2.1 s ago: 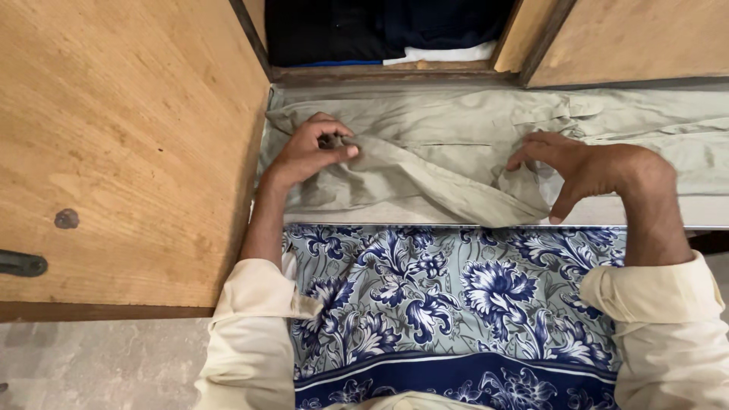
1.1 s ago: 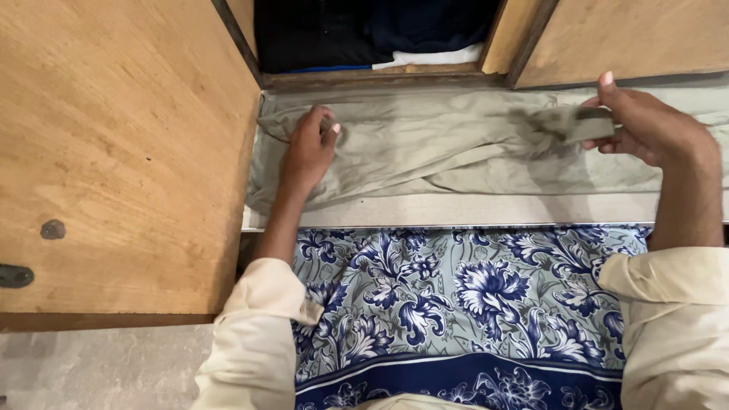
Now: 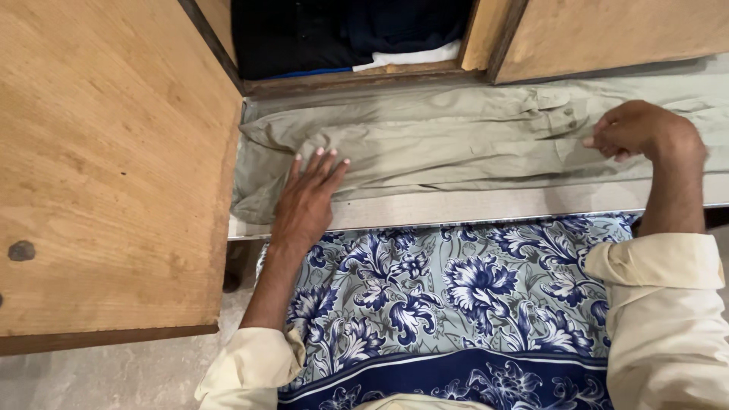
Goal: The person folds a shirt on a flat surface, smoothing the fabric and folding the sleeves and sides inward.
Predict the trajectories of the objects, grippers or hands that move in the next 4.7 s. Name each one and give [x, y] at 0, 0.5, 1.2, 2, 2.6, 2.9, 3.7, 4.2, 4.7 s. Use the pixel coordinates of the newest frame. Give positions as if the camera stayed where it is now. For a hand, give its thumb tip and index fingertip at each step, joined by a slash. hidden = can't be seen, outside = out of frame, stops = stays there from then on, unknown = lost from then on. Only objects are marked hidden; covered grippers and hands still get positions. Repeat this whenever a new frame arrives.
pale olive button-up shirt: [473, 139] [463, 146] [463, 146] [463, 146] [463, 146] [463, 146] [463, 146] [472, 139] [485, 127]
left hand: [319, 187]/[347, 158] [375, 163]/[355, 130] [361, 169]/[336, 134] [422, 138]/[398, 106] [425, 134]/[401, 101] [430, 133]/[414, 96] [638, 153]/[614, 103] [636, 147]/[612, 99] [631, 141]/[607, 96]
right hand: [586, 141]/[598, 141] [455, 130]/[456, 110] [438, 147]/[450, 111] [474, 125]/[501, 88] [503, 111]/[528, 81] [512, 108]/[536, 79] outside outside outside

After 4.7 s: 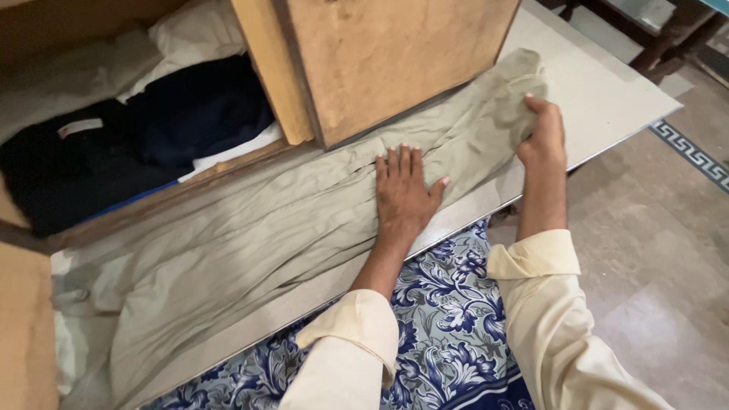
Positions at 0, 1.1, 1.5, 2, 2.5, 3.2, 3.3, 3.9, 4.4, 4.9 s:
pale olive button-up shirt: [330, 205] [277, 251] [268, 254] [266, 261] [171, 315] [171, 315] [171, 315] [171, 315] [171, 315] [154, 333]
left hand: [445, 179]/[413, 148] [254, 215]/[267, 202] [272, 224]/[230, 185] [263, 232]/[247, 202] [312, 224]/[286, 203] [270, 247]/[242, 224] [269, 251]/[241, 227] [273, 230]/[225, 213] [283, 224]/[241, 203] [312, 216]/[278, 198]
right hand: [528, 96]/[520, 91] [293, 248]/[280, 215] [314, 205]/[315, 170] [304, 213]/[308, 175] [306, 218]/[306, 184] [281, 237]/[272, 204] [287, 220]/[280, 186] [305, 206]/[309, 175] [344, 185]/[373, 169] [332, 173]/[343, 174]

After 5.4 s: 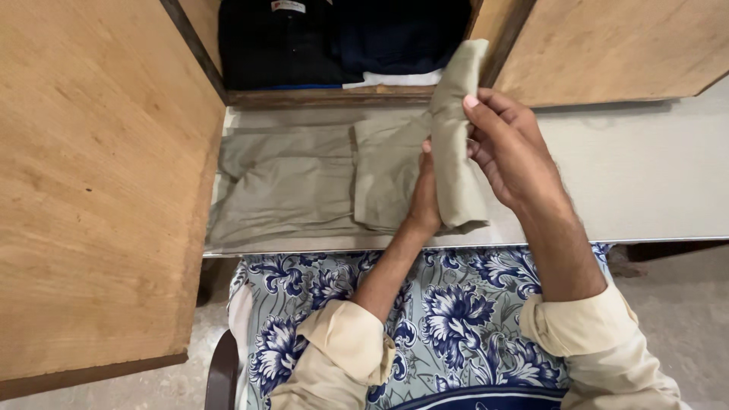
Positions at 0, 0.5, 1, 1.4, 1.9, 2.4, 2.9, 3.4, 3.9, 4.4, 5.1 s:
pale olive button-up shirt: [364, 180] [362, 181] [379, 182] [413, 179] [425, 177] [432, 187] [342, 181] [347, 180] [343, 178] [350, 181] [350, 181]
left hand: [425, 146]/[463, 141] [467, 148]/[467, 125] [477, 161]/[454, 131] [474, 188]/[445, 153] [493, 179]/[465, 139] [482, 153]/[497, 138] [289, 125]/[319, 121] [286, 182]/[277, 123] [296, 182]/[281, 144] [359, 162]/[339, 137] [327, 159]/[286, 138]
right hand: [471, 101]/[455, 98] [471, 100]/[463, 85] [518, 142]/[518, 124] [575, 160]/[577, 147] [608, 115]/[603, 107] [608, 96]/[620, 63] [339, 139]/[343, 92] [358, 203]/[359, 156] [348, 212]/[350, 165] [354, 214]/[359, 166] [360, 198]/[375, 155]

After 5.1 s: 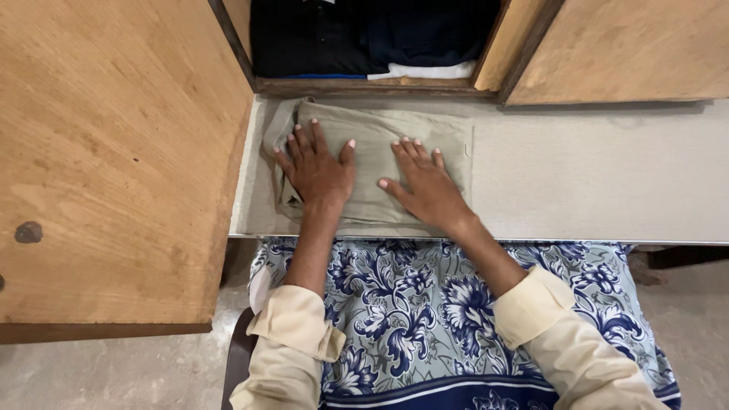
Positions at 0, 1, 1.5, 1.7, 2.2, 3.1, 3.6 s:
pale olive button-up shirt: [370, 165] [392, 158] [411, 154] [409, 154] [431, 127] [378, 165] [377, 162]
left hand: [349, 143]/[310, 121] [416, 147]/[396, 116] [437, 157]/[418, 118] [436, 155]/[422, 119] [345, 146]/[371, 131] [286, 168]/[300, 159] [290, 177]/[293, 166]
right hand: [381, 182]/[397, 141] [468, 120]/[463, 113] [491, 104]/[482, 100] [476, 98]/[475, 80] [287, 110]/[271, 84] [496, 129]/[508, 134] [487, 130]/[489, 123]

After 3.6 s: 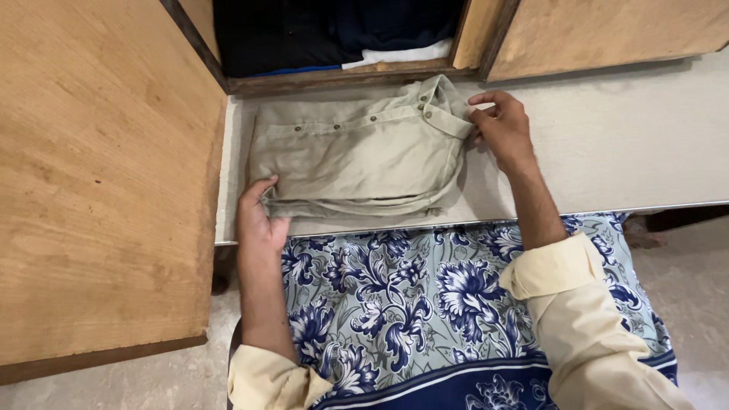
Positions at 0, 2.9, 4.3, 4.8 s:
pale olive button-up shirt: [359, 154] [384, 167] [382, 166] [387, 162]
left hand: [271, 179]/[274, 167] [393, 88]/[389, 92] [400, 97]/[397, 92] [395, 96]/[393, 89]
right hand: [469, 109]/[470, 102] [429, 153]/[433, 152] [447, 146]/[450, 145] [462, 135]/[467, 137]

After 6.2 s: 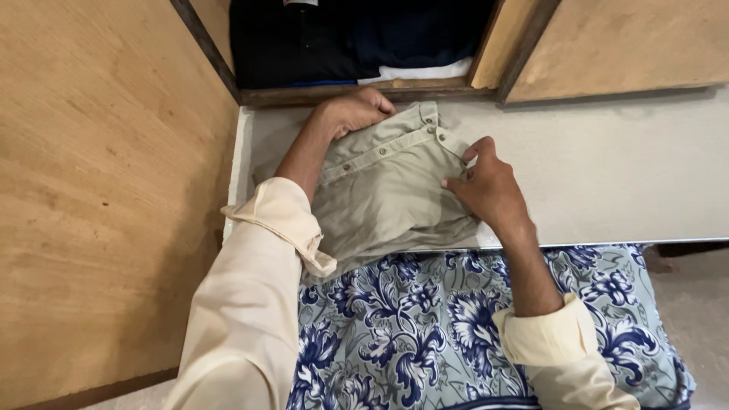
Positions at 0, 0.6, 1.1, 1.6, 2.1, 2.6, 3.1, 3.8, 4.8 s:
pale olive button-up shirt: [382, 184] [380, 185] [383, 183] [384, 181] [387, 175] [375, 182] [365, 188] [365, 187] [365, 193]
left hand: [395, 124]/[399, 126] [363, 102]/[369, 105] [388, 106]/[392, 99] [390, 101]/[401, 93] [383, 104]/[402, 88] [371, 183]/[353, 175] [348, 202]/[343, 201] [343, 209]/[339, 208] [357, 136]/[334, 153]
right hand: [445, 184]/[472, 158] [451, 176]/[464, 142] [451, 160]/[475, 132] [458, 164]/[480, 149] [456, 168]/[472, 146] [396, 199]/[390, 189] [383, 207]/[380, 200] [379, 211]/[379, 191] [377, 234]/[373, 226]

